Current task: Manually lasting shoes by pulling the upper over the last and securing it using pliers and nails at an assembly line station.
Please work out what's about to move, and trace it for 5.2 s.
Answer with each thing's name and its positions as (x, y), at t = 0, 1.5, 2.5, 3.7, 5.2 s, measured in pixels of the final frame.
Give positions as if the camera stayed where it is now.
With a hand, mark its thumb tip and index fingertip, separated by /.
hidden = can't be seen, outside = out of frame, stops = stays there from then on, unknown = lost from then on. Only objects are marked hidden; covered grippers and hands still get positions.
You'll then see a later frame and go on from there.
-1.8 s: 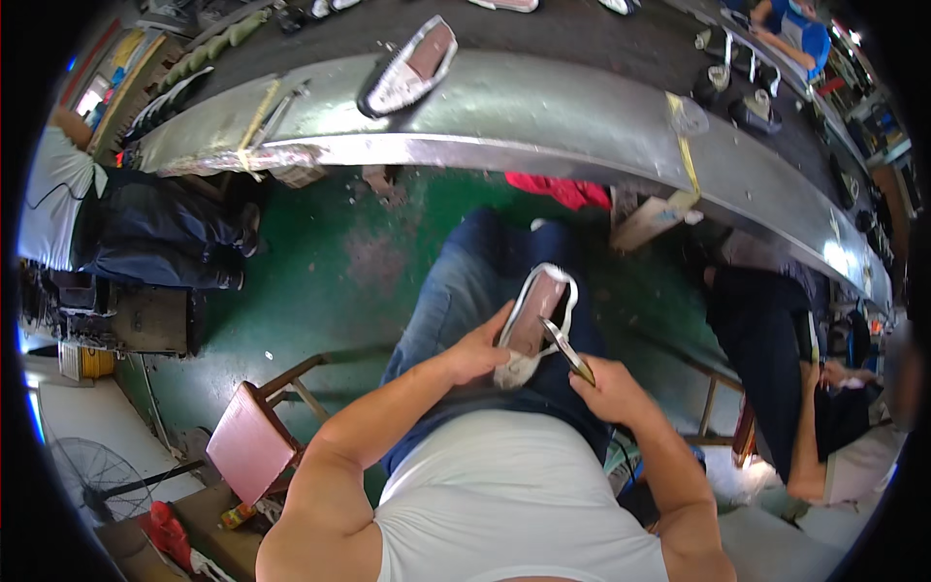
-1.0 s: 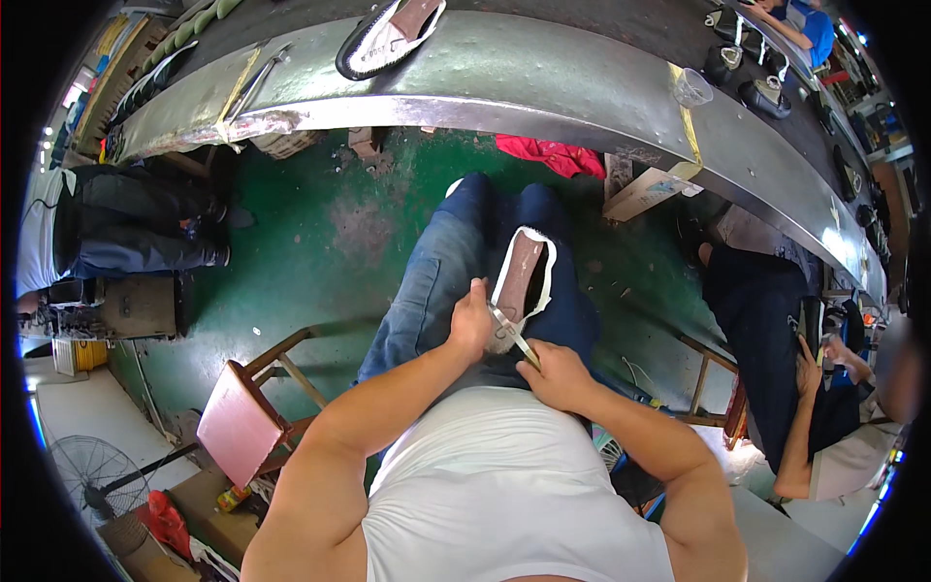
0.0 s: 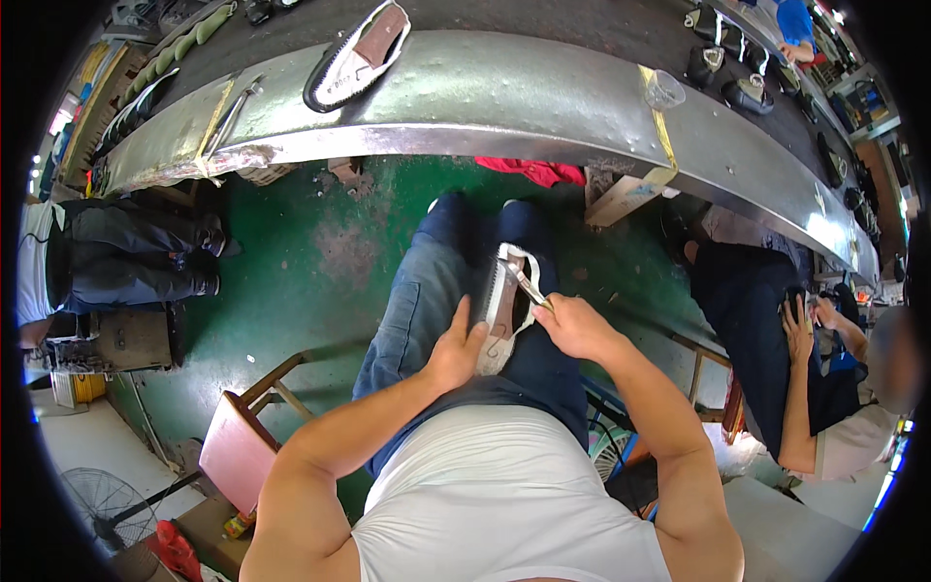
metal lasting pliers: (529, 288) (544, 338) (528, 321) (567, 306) (550, 347)
left hand: (491, 331)/(478, 299) (486, 308)/(483, 288) (480, 289)/(492, 284) (516, 286)/(506, 284) (511, 337)/(473, 284)
right hand: (536, 310)/(551, 315) (551, 368)/(555, 370) (537, 342)/(547, 340) (569, 328)/(565, 339) (566, 364)/(573, 370)

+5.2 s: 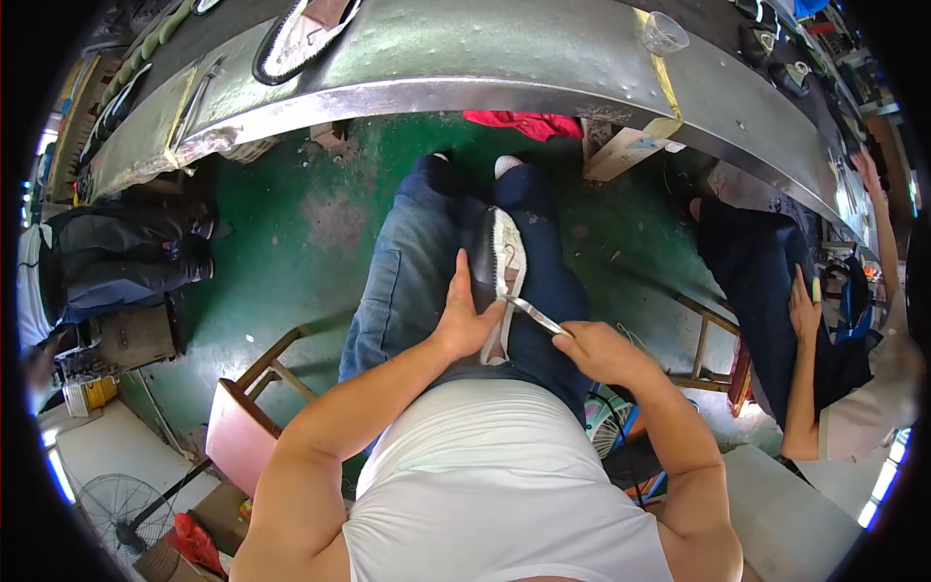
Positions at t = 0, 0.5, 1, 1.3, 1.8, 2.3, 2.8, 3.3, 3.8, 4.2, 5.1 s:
metal lasting pliers: (540, 317) (520, 281) (555, 297) (549, 279) (554, 275) (550, 274) (525, 222) (504, 172) (509, 277) (510, 274) (493, 252)
black loafer on a last: (500, 285) (492, 288) (468, 270) outside outside outside stops
black loafer on a last: (307, 33) (307, 33) (307, 33) (307, 33) (307, 33) (299, 35) (474, 286) (478, 278) (475, 279) (474, 278) (468, 271)
left hand: (499, 306)/(455, 251) (498, 348)/(452, 267) (473, 219)/(477, 225) outside outside outside (472, 256)/(469, 208) (472, 253)/(467, 207) (457, 236)/(451, 199) (460, 241)/(451, 199) (448, 233)/(444, 196)
right hand: (558, 337)/(566, 341) (533, 307)/(543, 308) (560, 291)/(545, 312) (562, 279)/(541, 300) (566, 279)/(543, 299) (564, 276)/(539, 297) (499, 283)/(521, 247) (500, 224)/(504, 208) (503, 306)/(504, 307) (503, 302)/(507, 303) (497, 273)/(509, 266)

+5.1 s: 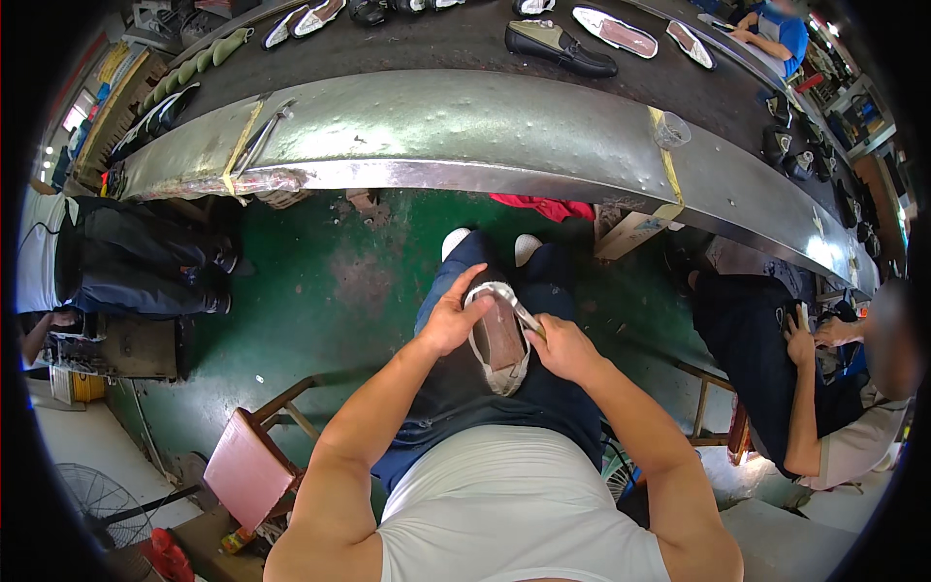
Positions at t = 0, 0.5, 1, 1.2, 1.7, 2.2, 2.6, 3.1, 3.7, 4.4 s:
metal lasting pliers: (525, 316) (588, 331) (546, 334) (553, 321) (541, 300) (561, 364) (575, 373) (534, 388) (569, 350) (543, 377)
black loafer on a last: (498, 333) (517, 368) (517, 386) (520, 376) (521, 335) (522, 346) (530, 347) (534, 345) (522, 355) (533, 346)
left hand: (489, 297)/(486, 266) (516, 401)/(509, 330) (525, 422)/(507, 343) (517, 411)/(514, 336) (515, 376)/(496, 309) (495, 361)/(511, 340) (515, 385)/(516, 338) (520, 399)/(501, 338) (476, 377)/(496, 332) (520, 393)/(492, 344)
right hand: (528, 333)/(538, 329) (558, 367)/(561, 348) (530, 365)/(530, 346) (528, 366)/(534, 339) (526, 359)/(550, 302) (541, 372)/(546, 350) (585, 400)/(585, 382) (564, 394)/(561, 382) (606, 365)/(597, 338) (565, 396)/(564, 376)

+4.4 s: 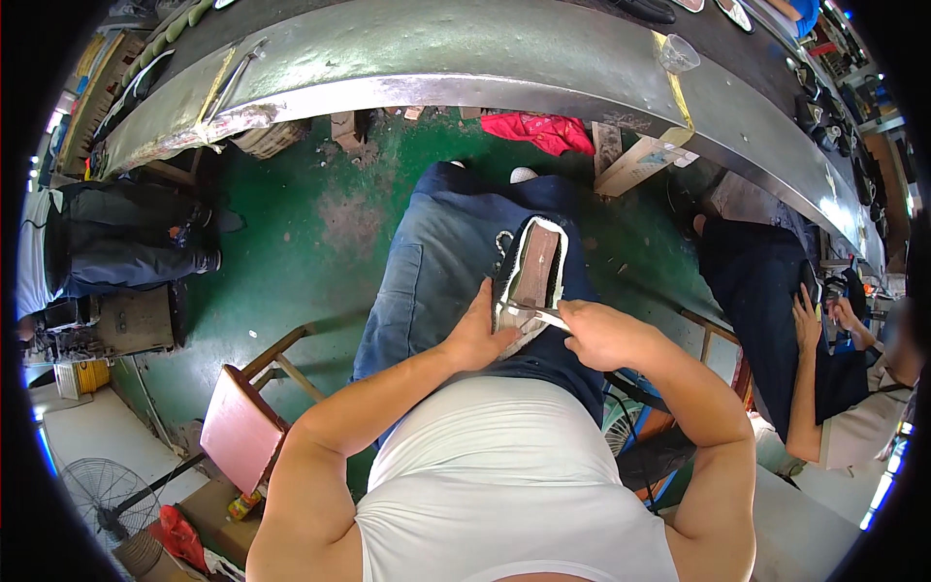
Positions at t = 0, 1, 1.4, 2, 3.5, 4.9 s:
metal lasting pliers: (540, 316) (555, 287) (536, 247) (525, 301) (556, 288) (552, 235)
left hand: (515, 334)/(484, 280) (507, 295)/(512, 260) (519, 303)/(522, 260) (498, 329)/(479, 281) (513, 294)/(507, 275) (514, 274)/(525, 246)
right hand: (564, 339)/(563, 316) (569, 310)/(578, 304) (546, 268)/(559, 272) (534, 324)/(547, 327) (574, 319)/(581, 305) (557, 261)/(566, 281)

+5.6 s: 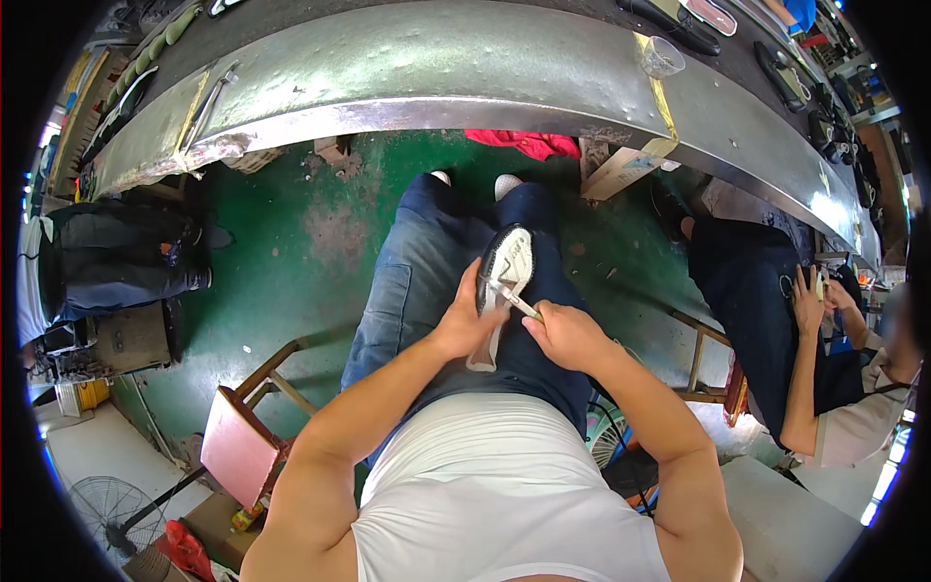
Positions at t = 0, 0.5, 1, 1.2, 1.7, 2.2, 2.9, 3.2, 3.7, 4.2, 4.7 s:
metal lasting pliers: (521, 304) (521, 311) (546, 310) (550, 303) (549, 275) (550, 270) (549, 278) (540, 265) (534, 304) (532, 300) (541, 309)
black loafer on a last: (499, 295) (498, 293) (443, 42) outside outside outside stops
black loafer on a last: hidden hidden outside outside outside outside outside outside (376, 40) (363, 67) (452, 297)
black loafer on a last: hidden hidden outside outside outside outside outside outside (314, 32) (319, 39) (319, 39)
left hand: (496, 312)/(468, 258) (484, 334)/(467, 278) (399, 72)/(404, 43) outside outside outside outside outside (325, 91)/(305, 35) (417, 1)/outside (447, 256)/(436, 215)
right hand: (524, 320)/(541, 319) (535, 339)/(542, 343) (556, 319)/(545, 337) (560, 312)/(546, 330) (564, 279)/(545, 299) (558, 256)/(539, 280) (551, 250)/(533, 271) (553, 260)/(533, 283) (544, 306)/(525, 331) (544, 298)/(523, 321) (539, 347)/(532, 334)

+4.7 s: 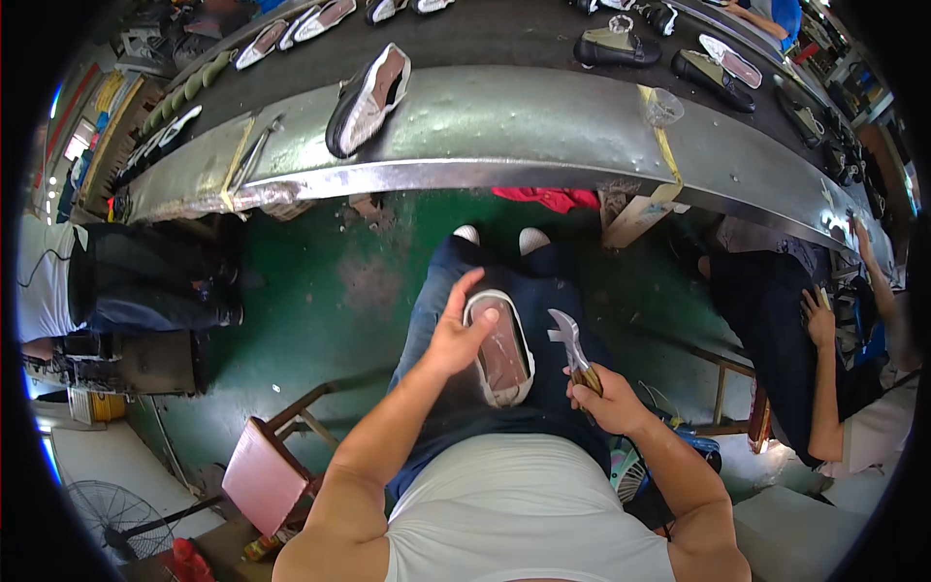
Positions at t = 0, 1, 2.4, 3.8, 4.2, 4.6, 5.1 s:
metal lasting pliers: (576, 355) (534, 332) (542, 414) (556, 417) (602, 373) (573, 378) (544, 382)
black loafer on a last: (498, 345) (498, 345) (528, 373) (529, 296) (532, 340) (538, 354) (545, 350)
left hand: (493, 309)/(482, 272) (481, 298)/(479, 273) (522, 313)/(540, 342) (531, 322)/(509, 266) (510, 337)/(513, 336) (516, 379)/(538, 343) (526, 400)/(511, 339)
right hand: (575, 390)/(568, 379) (539, 355)/(538, 334) (557, 366)/(554, 382) (574, 438)/(579, 396) (593, 405)/(597, 400) (585, 410)/(583, 397) (587, 388)/(583, 374)

